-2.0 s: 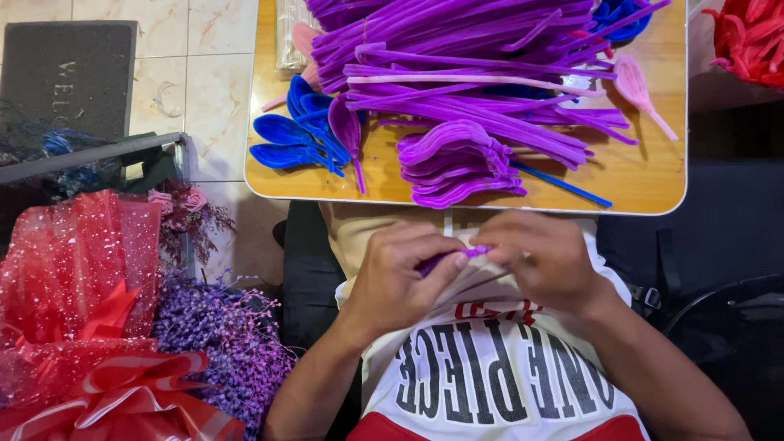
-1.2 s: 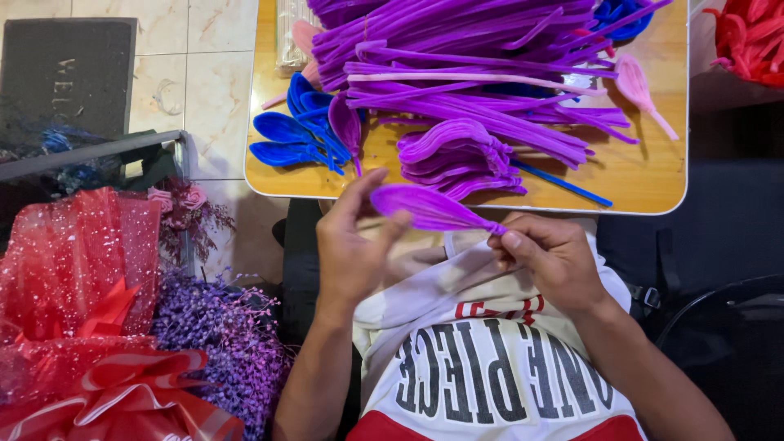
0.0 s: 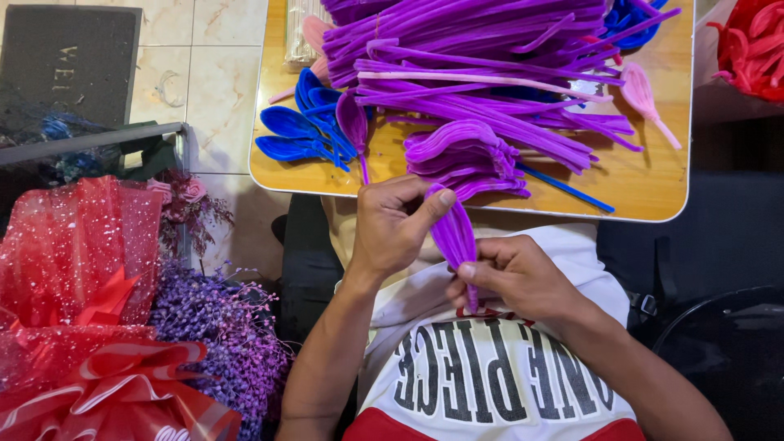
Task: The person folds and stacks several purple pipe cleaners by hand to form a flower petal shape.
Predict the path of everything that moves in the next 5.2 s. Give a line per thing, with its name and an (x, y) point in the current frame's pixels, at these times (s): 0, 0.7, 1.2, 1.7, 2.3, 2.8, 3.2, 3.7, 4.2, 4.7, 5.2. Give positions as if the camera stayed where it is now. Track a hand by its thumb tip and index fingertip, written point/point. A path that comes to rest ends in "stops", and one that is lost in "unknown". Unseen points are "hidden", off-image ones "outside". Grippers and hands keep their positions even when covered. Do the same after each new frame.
purple pipe cleaner petal: (454, 235) (458, 234) (460, 235) (461, 252) (456, 230) (455, 230) (454, 232) (437, 218) (433, 218) (439, 214) (474, 228)
left hand: (453, 192)/(447, 209) (466, 209)/(453, 224) (461, 206)/(456, 218) (467, 211)/(461, 227) (460, 208)/(453, 217) (464, 214)/(453, 229) (472, 219)/(456, 237) (467, 218)/(458, 210) (472, 218)/(467, 219) (472, 224)/(458, 229) (455, 213)/(456, 211)
right hand: (459, 270)/(454, 277) (465, 233)/(471, 195) (464, 225)/(471, 207) (460, 235)/(461, 235) (469, 239)/(476, 220) (468, 244)/(477, 227) (463, 246)/(465, 242) (471, 243)/(479, 222) (471, 232)/(480, 219) (468, 243)/(470, 238) (482, 231)/(479, 200)

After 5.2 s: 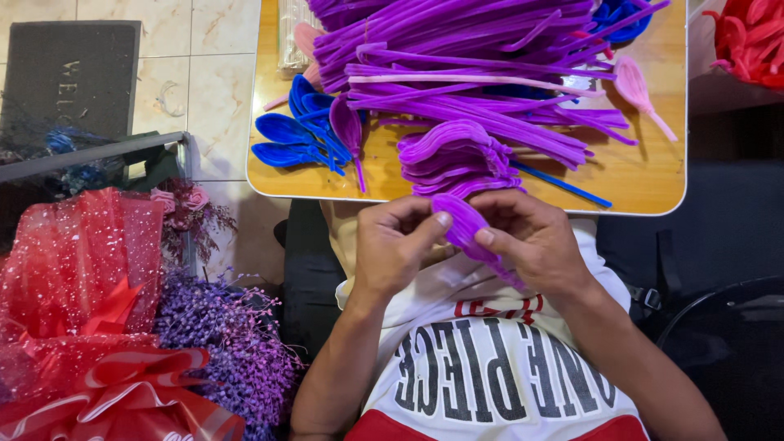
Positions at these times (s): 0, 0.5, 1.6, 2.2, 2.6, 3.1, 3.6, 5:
purple pipe cleaner petal: (468, 229) (467, 250) (457, 236) (453, 241) (446, 233) (430, 218) (426, 208) (473, 207)
left hand: (448, 214)/(449, 212) (454, 217)/(454, 223) (459, 213)/(450, 224) (464, 223)/(454, 239) (446, 209)/(435, 226) (467, 223)/(460, 225) (457, 211)/(449, 214) (478, 248)/(462, 241)
right hand: (476, 232)/(473, 201) (469, 239)/(471, 227) (473, 241)/(477, 225) (464, 252)/(467, 244) (462, 254)/(458, 232) (469, 237)/(473, 229) (458, 247)/(465, 221) (477, 224)/(477, 239)

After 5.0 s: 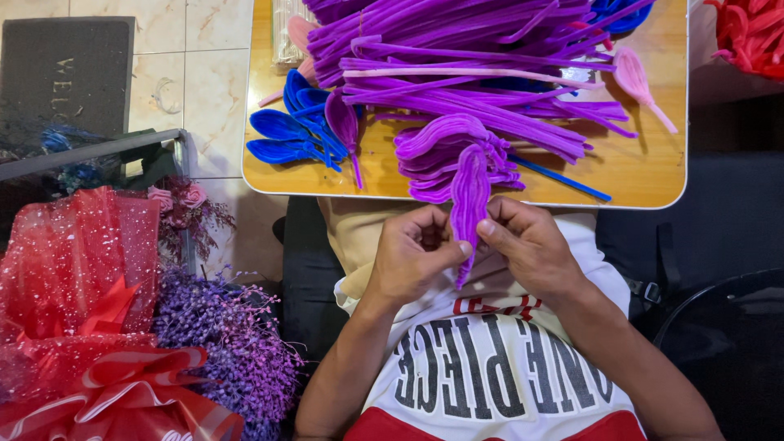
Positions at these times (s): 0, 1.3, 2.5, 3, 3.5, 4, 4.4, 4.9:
purple pipe cleaner petal: (469, 202) (474, 194) (490, 226) (463, 206) (477, 214) (478, 221) (482, 226) (479, 244)
left hand: (474, 244)/(459, 237) (468, 239)/(459, 246) (487, 268)/(468, 285) (475, 248)/(457, 269) (474, 255)/(456, 273) (473, 257)/(460, 276) (480, 261)/(456, 278) (493, 291)/(459, 306)
right hand: (474, 219)/(474, 235) (467, 222)/(476, 245) (476, 197)/(496, 214) (473, 211)/(481, 226) (456, 230)/(457, 240) (489, 192)/(505, 223) (451, 242)/(462, 246) (462, 202)/(484, 246)

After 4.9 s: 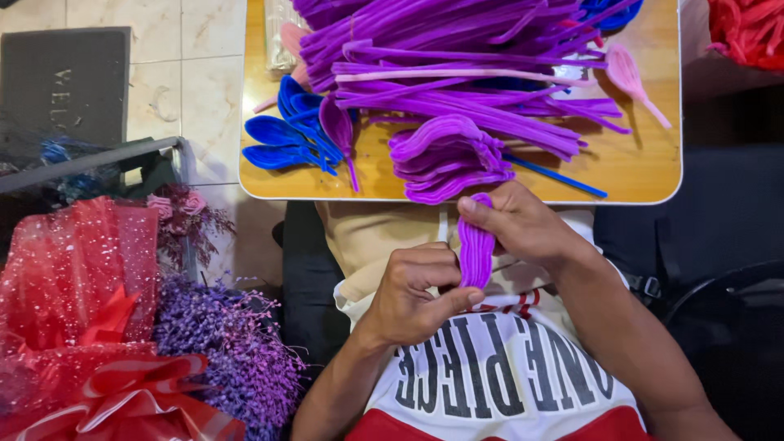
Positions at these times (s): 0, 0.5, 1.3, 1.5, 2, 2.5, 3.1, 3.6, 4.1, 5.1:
purple pipe cleaner petal: (477, 245) (471, 251) (449, 260) (450, 264) (470, 243) (466, 252) (421, 211) (439, 250) (440, 240) (444, 239)
left hand: (491, 292)/(458, 307) (484, 294)/(453, 302) (472, 289)/(449, 310) (474, 282)/(453, 309) (478, 293)/(461, 307) (481, 287)/(461, 305) (440, 224)/(454, 245) (440, 213)/(436, 250) (431, 196)/(422, 234) (451, 208)/(437, 234)
right hand: (459, 203)/(482, 246) (457, 227)/(465, 240) (433, 230)/(469, 250) (464, 211)/(468, 243) (454, 237)/(461, 244) (452, 235)/(472, 262) (445, 255)/(436, 188) (436, 299)/(437, 309) (437, 272)/(444, 298) (439, 275)/(442, 282)

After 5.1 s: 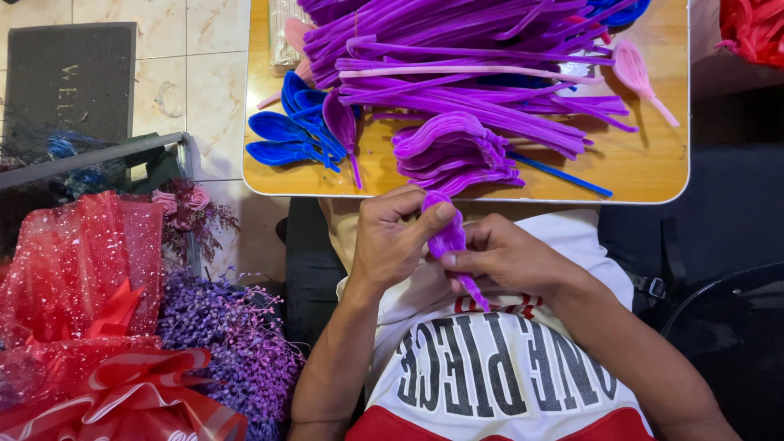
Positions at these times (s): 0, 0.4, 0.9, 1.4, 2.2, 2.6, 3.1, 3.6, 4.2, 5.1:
purple pipe cleaner petal: (446, 236) (437, 228) (469, 197) (489, 202) (457, 214) (483, 204) (488, 203) (477, 233) (467, 242) (461, 276)
left hand: (453, 205)/(438, 231) (430, 181)/(428, 206) (472, 244)/(457, 252) (473, 247)/(461, 280) (467, 252)/(466, 270) (480, 259)/(467, 274) (476, 262)/(460, 276) (481, 272)/(460, 283) (480, 278)/(463, 292) (488, 260)/(476, 275)
right hand: (441, 272)/(443, 279) (435, 267)/(439, 286) (449, 210)/(449, 228) (454, 214)/(464, 229) (468, 251)/(465, 244) (451, 246)/(457, 243) (463, 228)/(465, 239) (455, 234)/(454, 235) (456, 223)/(475, 244) (480, 255)/(458, 244)

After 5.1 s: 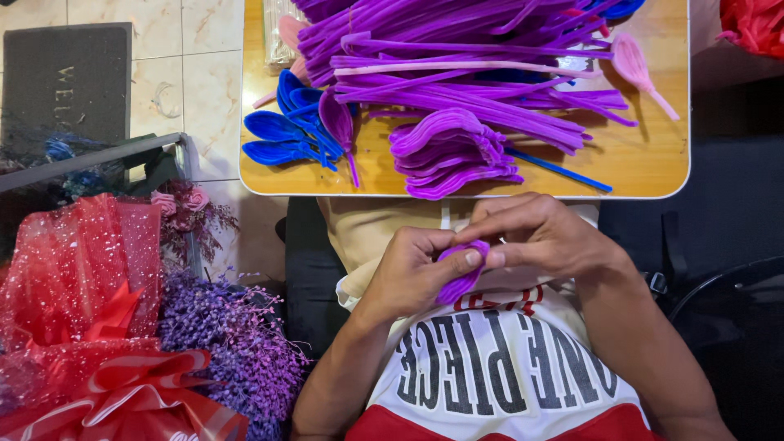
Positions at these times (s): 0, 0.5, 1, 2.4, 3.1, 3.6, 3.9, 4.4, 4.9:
purple pipe cleaner petal: (459, 274) (468, 289) (444, 229) (443, 234) (445, 235) (448, 229) (443, 243) (458, 246) (439, 221)
left hand: (487, 257)/(474, 272) (488, 264)/(481, 276) (441, 210)/(435, 198) (437, 192)/(415, 230) (442, 206)/(436, 233) (440, 202)/(426, 234) (444, 204)/(421, 240) (457, 201)/(439, 238) (387, 181)/(412, 202)
right hand: (478, 252)/(456, 242) (485, 256)/(480, 256) (440, 247)/(446, 263) (439, 275)/(433, 295) (443, 257)/(435, 287) (448, 254)/(436, 273) (437, 276)/(435, 306) (450, 289)/(442, 306) (457, 264)/(432, 277)

